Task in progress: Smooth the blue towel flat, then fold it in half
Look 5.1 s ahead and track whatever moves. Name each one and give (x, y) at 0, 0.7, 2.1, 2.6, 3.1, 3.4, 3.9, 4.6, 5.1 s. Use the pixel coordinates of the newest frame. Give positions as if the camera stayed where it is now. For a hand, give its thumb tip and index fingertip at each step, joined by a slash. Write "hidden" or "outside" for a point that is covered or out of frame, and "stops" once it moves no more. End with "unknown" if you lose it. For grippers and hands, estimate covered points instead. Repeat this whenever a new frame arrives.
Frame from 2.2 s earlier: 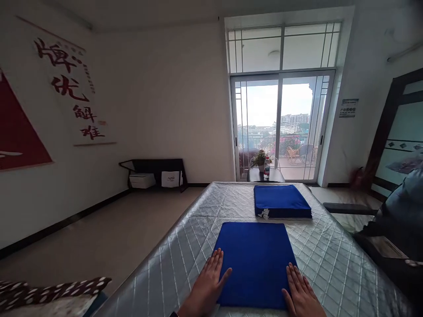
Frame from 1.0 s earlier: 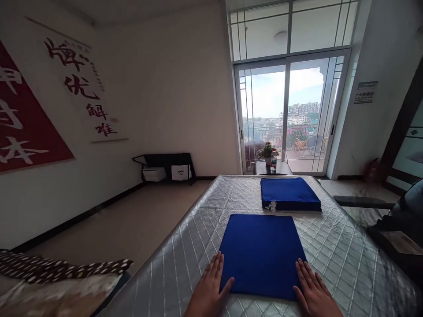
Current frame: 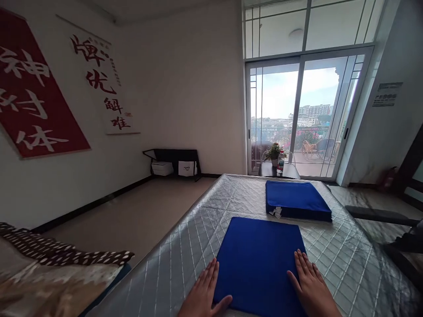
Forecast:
left hand: (226, 294)/(220, 262) (281, 270)/(277, 247) (237, 253)/(230, 235) (236, 250)/(231, 235) (300, 255)/(294, 239) (264, 243)/(258, 229) (242, 236)/(233, 225) stops
right hand: (289, 274)/(295, 255) (291, 275)/(292, 257) (289, 250)/(292, 237) (290, 251)/(293, 237) (293, 255)/(291, 239) (291, 252)/(292, 237) (292, 253)/(293, 238) (288, 238)/(291, 227) (288, 238)/(291, 226)

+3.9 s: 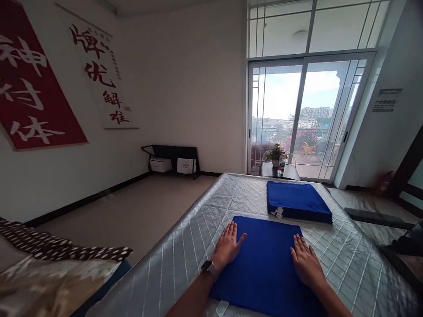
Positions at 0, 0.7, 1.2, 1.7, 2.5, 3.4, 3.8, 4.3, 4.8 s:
left hand: (245, 235)/(235, 224) (245, 236)/(235, 224) (246, 234)/(236, 223) (300, 239)/(295, 228) (249, 227)/(241, 217) (249, 226)/(240, 216) (248, 227)/(241, 217) (281, 234)/(276, 223) (267, 240)/(263, 227)
right hand: (293, 253)/(294, 239) (290, 239)/(292, 227) (290, 238)/(292, 227) (293, 242)/(291, 228) (291, 238)/(292, 227) (291, 247)/(293, 235) stops

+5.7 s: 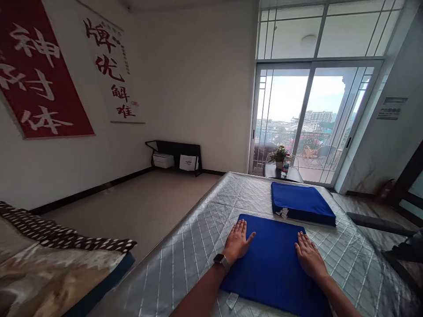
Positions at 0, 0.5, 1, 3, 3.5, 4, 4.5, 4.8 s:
left hand: (253, 234)/(246, 222) (253, 236)/(245, 222) (254, 233)/(244, 222) (251, 238)/(246, 223) (310, 267)/(306, 249) (258, 254)/(253, 236) (255, 252)/(249, 234) (253, 250)/(246, 231)
right hand: (297, 247)/(299, 235) (298, 257)/(300, 243) (298, 257)/(300, 243) (297, 261)/(300, 247) (301, 267)/(298, 249) (299, 262)/(300, 248) stops

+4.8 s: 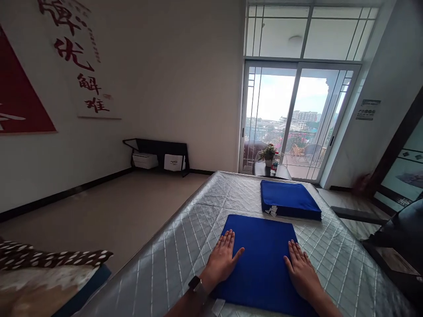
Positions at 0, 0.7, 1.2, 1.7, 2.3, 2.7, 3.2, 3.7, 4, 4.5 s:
left hand: (242, 251)/(236, 232) (241, 251)/(235, 234) (244, 245)/(239, 229) (284, 269)/(280, 249) (236, 257)/(232, 239) (236, 258)/(231, 239) (258, 274)/(255, 249) (268, 298)/(265, 265) (233, 289)/(226, 259) (235, 294)/(226, 259)
right hand: (286, 259)/(290, 244) (287, 268)/(289, 251) (288, 269)/(290, 252) (289, 270)/(290, 253) (287, 269)/(290, 251) (290, 284)/(292, 264) (292, 292)/(294, 269) (293, 295)/(293, 272) (293, 297)/(291, 275) (292, 283)/(290, 265)

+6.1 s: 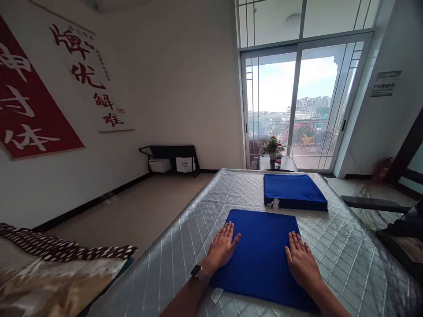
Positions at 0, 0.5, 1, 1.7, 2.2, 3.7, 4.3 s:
left hand: (239, 238)/(235, 224) (239, 236)/(233, 223) (239, 237)/(234, 223) (237, 237)/(232, 224) (245, 225)/(236, 216) (242, 220)/(236, 210) (240, 220)/(236, 210)
right hand: (288, 251)/(290, 236) (288, 251)/(290, 236) (287, 227)/(290, 217) (286, 229)/(287, 218) (286, 229)/(288, 218) (287, 229)/(289, 218) (286, 234)/(289, 222)

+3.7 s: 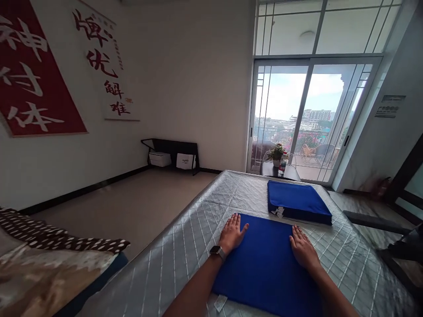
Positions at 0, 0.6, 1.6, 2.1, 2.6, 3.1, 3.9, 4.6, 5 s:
left hand: (247, 225)/(240, 215) (245, 225)/(240, 215) (300, 249)/(295, 235) (250, 234)/(244, 222) (247, 234)/(240, 222) (245, 233)/(239, 222) (300, 262)/(297, 244) (245, 248)/(239, 232) (245, 246)/(238, 231)
right hand: (291, 239)/(293, 229) (291, 245)/(293, 233) (294, 250)/(292, 235) (291, 246)/(294, 234) (291, 246)/(294, 234) (291, 254)/(293, 241) (295, 260)/(293, 243) (292, 256)/(294, 242) (294, 264)/(296, 248)

